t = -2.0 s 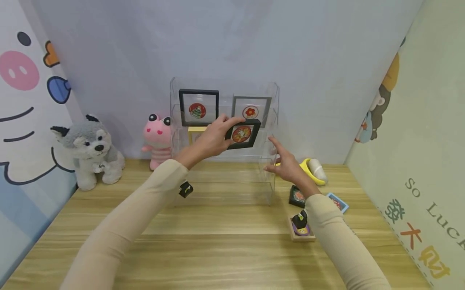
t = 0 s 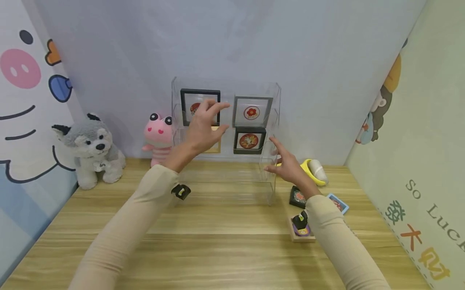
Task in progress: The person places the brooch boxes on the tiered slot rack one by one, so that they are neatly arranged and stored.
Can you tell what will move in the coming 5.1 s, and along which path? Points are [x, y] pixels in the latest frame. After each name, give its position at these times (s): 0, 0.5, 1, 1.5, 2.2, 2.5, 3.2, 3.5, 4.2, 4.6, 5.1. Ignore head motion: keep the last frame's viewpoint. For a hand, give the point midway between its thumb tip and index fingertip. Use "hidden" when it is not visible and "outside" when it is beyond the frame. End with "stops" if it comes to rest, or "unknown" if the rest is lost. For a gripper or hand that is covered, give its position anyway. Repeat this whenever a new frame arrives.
beige brooch box with purple brooch: [302, 229] [302, 229] [302, 229] [302, 229] [302, 229] [302, 229] [301, 228] [299, 225] [293, 222] [284, 214] [262, 178]
left hand: [226, 118] [184, 141] [185, 151] stops
right hand: [263, 152] [263, 152] [263, 152] [267, 151] [289, 198] [293, 216] [294, 225] [290, 222] [289, 217] [281, 207] [262, 174]

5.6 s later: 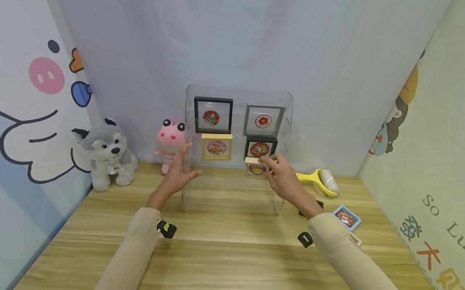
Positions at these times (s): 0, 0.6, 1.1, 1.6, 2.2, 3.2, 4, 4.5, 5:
right hand: [257, 165] [256, 169] [257, 171] [274, 169] [301, 191] [306, 203] [302, 199] [304, 202] [303, 204]

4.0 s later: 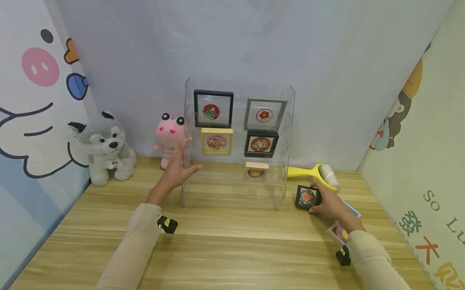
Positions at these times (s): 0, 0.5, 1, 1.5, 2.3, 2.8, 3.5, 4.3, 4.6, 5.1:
black brooch box with red and green brooch: [308, 198] [307, 199] [307, 200] [308, 195] [315, 196] [296, 190] [230, 167] [214, 167] stops
right hand: [302, 195] [304, 198] [303, 200] [307, 189] [312, 188] [293, 180] [228, 159] [212, 160] [212, 163] [216, 161]

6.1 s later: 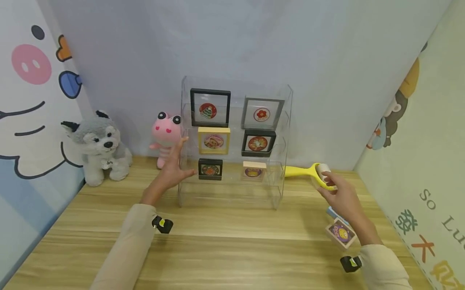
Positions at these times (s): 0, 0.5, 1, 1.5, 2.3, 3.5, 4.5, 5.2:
blue brooch box: [339, 213] [339, 213] [343, 211] [342, 210] [341, 206] [298, 189] [218, 190] [212, 193]
right hand: [312, 178] [335, 199] [337, 204] [335, 203] [335, 201] [294, 184] [217, 187] [212, 189]

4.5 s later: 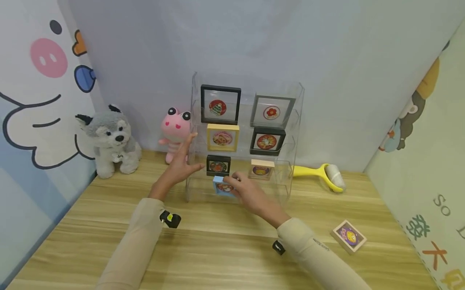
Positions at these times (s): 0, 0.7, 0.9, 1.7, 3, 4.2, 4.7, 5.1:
beige brooch box with purple brooch: [349, 237] [349, 237] [349, 237] [349, 237] [349, 237] [346, 233] [344, 233] [341, 230]
right hand: [224, 184] [219, 186] [219, 185] [232, 182] [329, 218] [336, 220] [341, 225] [340, 224]

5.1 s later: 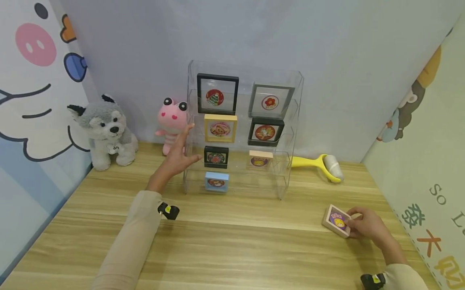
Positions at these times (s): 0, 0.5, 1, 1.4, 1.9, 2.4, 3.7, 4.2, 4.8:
beige brooch box with purple brooch: [338, 221] [334, 212] [332, 209] [329, 212] [325, 216] [325, 214] [306, 189] [269, 176] [256, 183]
right hand: [337, 214] [334, 207] [331, 204] [330, 206] [324, 207] [317, 214] [302, 186] [268, 174] [257, 178]

